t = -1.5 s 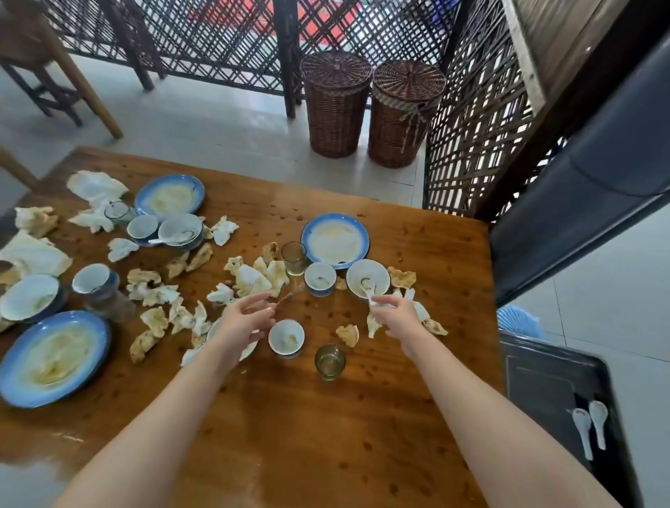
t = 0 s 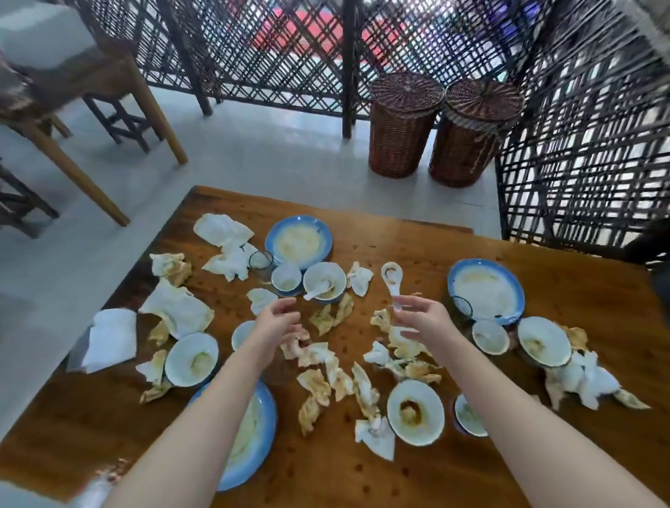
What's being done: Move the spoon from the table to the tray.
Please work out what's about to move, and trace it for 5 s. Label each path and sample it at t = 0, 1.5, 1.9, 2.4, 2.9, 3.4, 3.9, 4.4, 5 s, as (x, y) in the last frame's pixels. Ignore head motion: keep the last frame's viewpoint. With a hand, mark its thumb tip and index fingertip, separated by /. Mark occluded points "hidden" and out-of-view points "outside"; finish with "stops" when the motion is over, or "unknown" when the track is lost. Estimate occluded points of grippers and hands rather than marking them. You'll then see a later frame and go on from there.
white ceramic soup spoon: (393, 281) (640, 460) outside outside outside outside outside outside outside
white ceramic soup spoon: (318, 289) (499, 388) outside outside outside outside outside outside outside
left hand: (299, 317)/(297, 303) (501, 437)/(503, 413) outside outside outside outside outside outside outside
right hand: (392, 310)/(391, 300) outside/(649, 498) outside outside outside outside outside outside outside

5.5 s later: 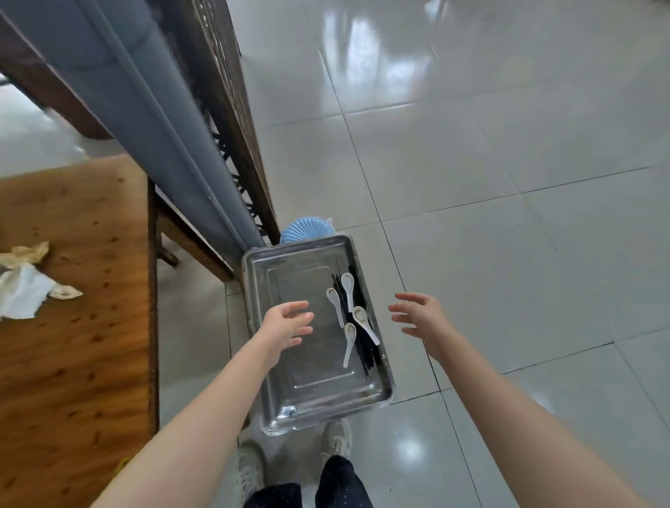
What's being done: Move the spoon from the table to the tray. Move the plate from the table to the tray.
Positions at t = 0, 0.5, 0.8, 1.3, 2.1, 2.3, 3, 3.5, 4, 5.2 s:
left hand: (312, 316)/(309, 305) (195, 296)/(191, 279) (43, 334)/(50, 311) outside outside outside outside outside outside outside
right hand: (394, 308)/(393, 297) (311, 265)/(313, 249) (194, 285)/(198, 263) outside outside outside outside outside outside outside

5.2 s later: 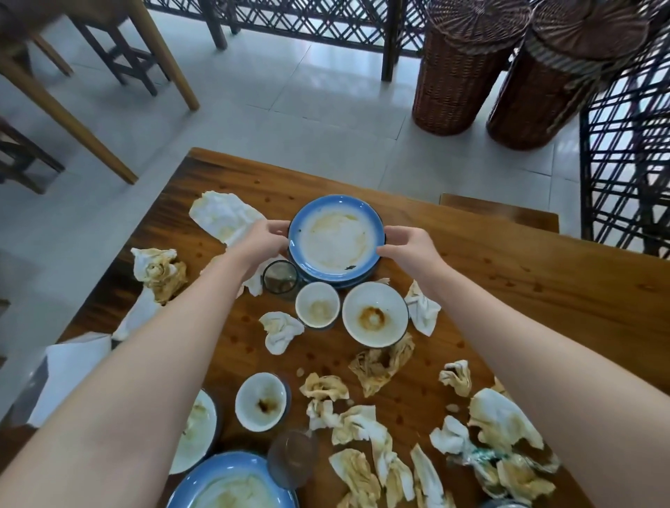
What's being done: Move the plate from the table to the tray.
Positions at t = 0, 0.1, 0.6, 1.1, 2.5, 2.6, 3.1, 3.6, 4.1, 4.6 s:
blue-rimmed plate with dark speck: (336, 238) (336, 238) (328, 211) (381, 227) hidden hidden outside outside outside outside
blue-rimmed plate: (336, 251) (336, 251) (327, 224) (382, 244) hidden hidden outside outside outside hidden
left hand: (287, 243)/(294, 224) (294, 243)/(291, 220) (289, 216)/(284, 193) (335, 239)/(325, 201) unknown
right hand: (374, 246)/(382, 225) (376, 247)/(387, 224) (364, 240)/(372, 213) (432, 261)/(444, 227) unknown

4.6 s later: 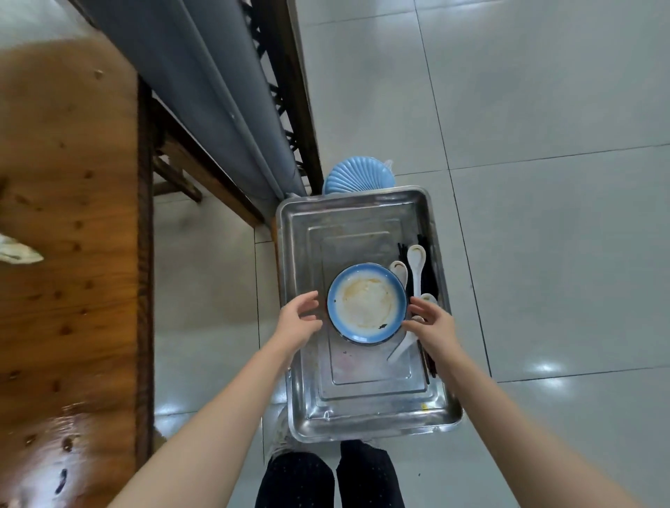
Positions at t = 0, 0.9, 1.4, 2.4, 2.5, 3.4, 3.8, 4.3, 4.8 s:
left hand: (317, 327)/(316, 294) (48, 348)/(19, 302) outside outside outside outside outside outside outside
right hand: (401, 324)/(405, 299) (192, 304)/(182, 246) outside outside outside outside outside outside outside

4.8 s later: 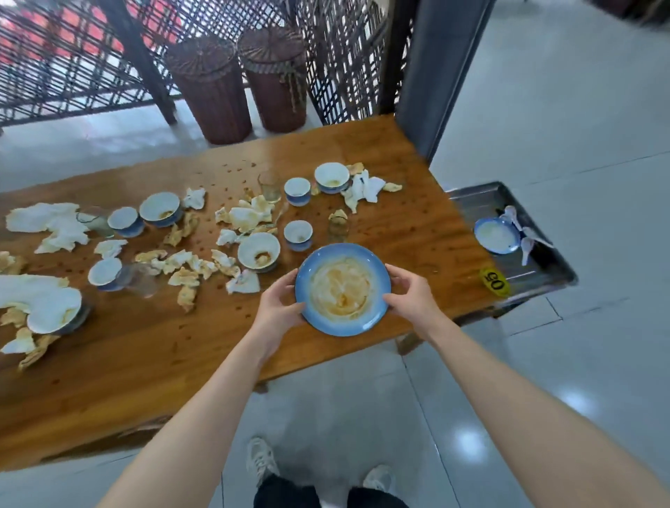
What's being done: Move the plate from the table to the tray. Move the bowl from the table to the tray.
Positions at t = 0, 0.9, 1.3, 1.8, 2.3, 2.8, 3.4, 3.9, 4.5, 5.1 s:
blue-rimmed plate with brown stains: (342, 289) (514, 238) (540, 210) (531, 213) (507, 229) (500, 232) stops
left hand: (313, 304)/(300, 271) (483, 240)/(474, 215) (511, 211)/(505, 190) (512, 213)/(501, 201) (490, 232)/(478, 221) (484, 233)/(473, 225) (493, 197)/(484, 189) (480, 145)/(469, 136) (410, 194)/(393, 181) (328, 292)/(310, 281)
right hand: (380, 299)/(383, 266) (553, 255)/(551, 231) (576, 226)/(577, 206) (561, 223)/(556, 210) (532, 235)/(527, 227) (523, 237)/(519, 231) (526, 189)/(522, 183) (523, 136)/(516, 128) (470, 160)/(460, 148) (393, 216)/(384, 205)

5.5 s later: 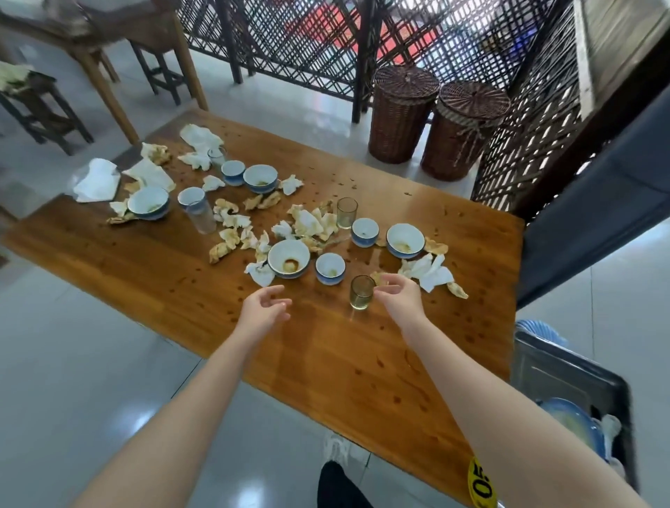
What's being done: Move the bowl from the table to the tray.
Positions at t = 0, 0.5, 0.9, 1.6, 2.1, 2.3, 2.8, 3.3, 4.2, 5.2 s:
white bowl with brown sauce ring: (289, 258) (289, 258) (289, 257) (339, 216) (407, 228) (409, 232) (407, 233) (407, 234) (479, 283) outside
white and blue bowl: (404, 240) (404, 240) (404, 240) (404, 240) (404, 240) (404, 240) (404, 240) (404, 243) (471, 292) outside
left hand: (283, 301)/(283, 287) (268, 262)/(268, 247) (274, 259)/(273, 248) (324, 218)/(327, 205) (388, 233)/(391, 217) (394, 239)/(396, 221) (393, 237)/(394, 222) (405, 244)/(395, 227) (462, 293)/(466, 267) outside/(669, 432)
right hand: (375, 290)/(378, 275) (333, 251)/(336, 239) (299, 274)/(312, 265) (345, 229)/(359, 223) (414, 239)/(426, 235) (416, 243)/(428, 239) (419, 246)/(426, 241) (405, 244)/(418, 236) (479, 293)/(497, 295) outside

